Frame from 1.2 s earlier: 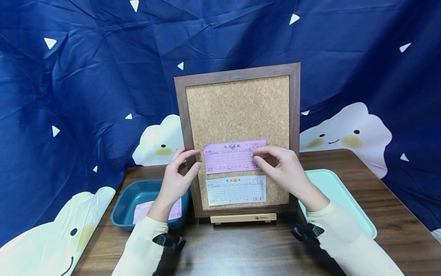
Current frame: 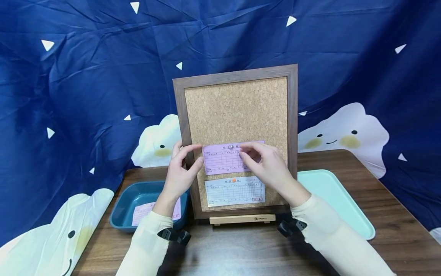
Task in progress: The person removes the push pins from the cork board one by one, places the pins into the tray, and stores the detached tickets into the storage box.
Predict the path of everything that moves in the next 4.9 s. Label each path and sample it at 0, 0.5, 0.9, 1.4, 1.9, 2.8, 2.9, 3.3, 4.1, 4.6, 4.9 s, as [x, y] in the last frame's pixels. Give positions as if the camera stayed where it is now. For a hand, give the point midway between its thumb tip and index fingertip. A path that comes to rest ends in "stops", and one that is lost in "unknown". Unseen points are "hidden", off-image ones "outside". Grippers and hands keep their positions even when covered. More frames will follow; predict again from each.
left hand: [208, 153] [210, 154] [212, 158] stops
right hand: [246, 151] [243, 150] [240, 149] [237, 149] [237, 149] [236, 150] [236, 150] [237, 150] [238, 150] [239, 150] [241, 151]

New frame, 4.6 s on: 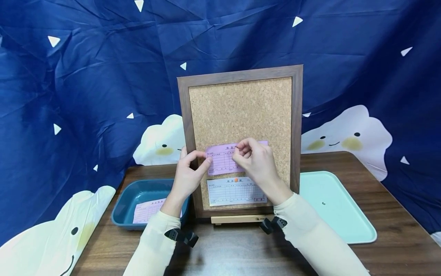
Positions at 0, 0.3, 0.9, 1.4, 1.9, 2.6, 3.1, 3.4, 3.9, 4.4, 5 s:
pink paper ticket: [238, 158] [237, 158] [233, 158] [229, 157] [225, 157] [221, 159] [217, 160] [214, 160] [210, 160] [203, 162] [197, 164]
silver push pin: [236, 147] [238, 148] [241, 149] [244, 149] [247, 150] [252, 151] [257, 152] [258, 151] [262, 152] [267, 153] [276, 153]
left hand: [216, 159] [216, 160] [212, 159] [209, 159] [204, 160] [200, 160] [196, 160] [193, 160] [189, 160] [181, 161] [175, 163]
right hand: [243, 150] [245, 151] [247, 151] [250, 152] [254, 153] [258, 154] [263, 154] [265, 154] [269, 154] [274, 154] [283, 153]

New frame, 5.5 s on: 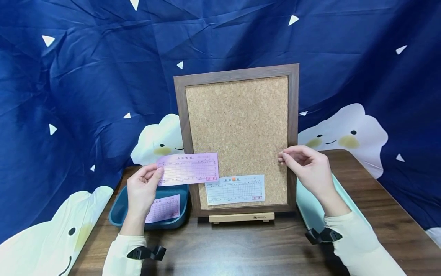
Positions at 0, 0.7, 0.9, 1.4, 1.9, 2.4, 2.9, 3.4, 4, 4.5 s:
pink paper ticket: [188, 169] [182, 171] [179, 172] [175, 174] [171, 176] [167, 180] [161, 183] [157, 187] [154, 192] [154, 195]
silver push pin: [281, 153] [289, 157] [291, 159] [299, 163] [305, 166] [311, 172] [316, 178] [317, 182] [319, 189] [320, 194]
left hand: [167, 166] [160, 170] [158, 171] [154, 174] [151, 177] [147, 181] [141, 186] [137, 189] [134, 192] [134, 193]
right hand: [289, 155] [297, 158] [300, 160] [307, 164] [312, 167] [317, 174] [322, 180] [325, 184] [326, 190] [326, 196]

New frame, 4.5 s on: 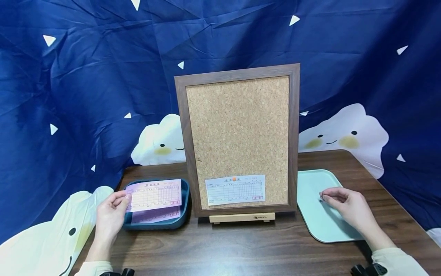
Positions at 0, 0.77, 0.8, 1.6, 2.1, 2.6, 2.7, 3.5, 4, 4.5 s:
pink paper ticket: [154, 195] [152, 203] [152, 203] [159, 210] stops
silver push pin: [321, 194] [322, 199] [322, 199] [318, 207] stops
left hand: [135, 193] [137, 197] [137, 197] [139, 191] [147, 185] [156, 180] [158, 180] [171, 175] [178, 173] [184, 172]
right hand: [327, 196] [329, 199] [329, 199] [332, 191] [330, 184] [326, 178] [325, 177] [313, 175] [306, 172] [297, 171]

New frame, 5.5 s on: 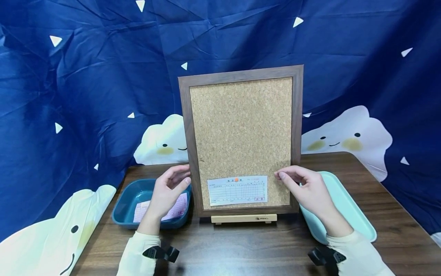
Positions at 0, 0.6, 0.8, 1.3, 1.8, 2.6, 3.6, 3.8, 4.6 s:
left hand: [195, 173] [197, 176] [199, 177] [205, 180] [208, 182] [212, 184] [217, 191] stops
right hand: [284, 173] [276, 174] [272, 175] [262, 180] [257, 181] [254, 182] [248, 184] [246, 185] [243, 183]

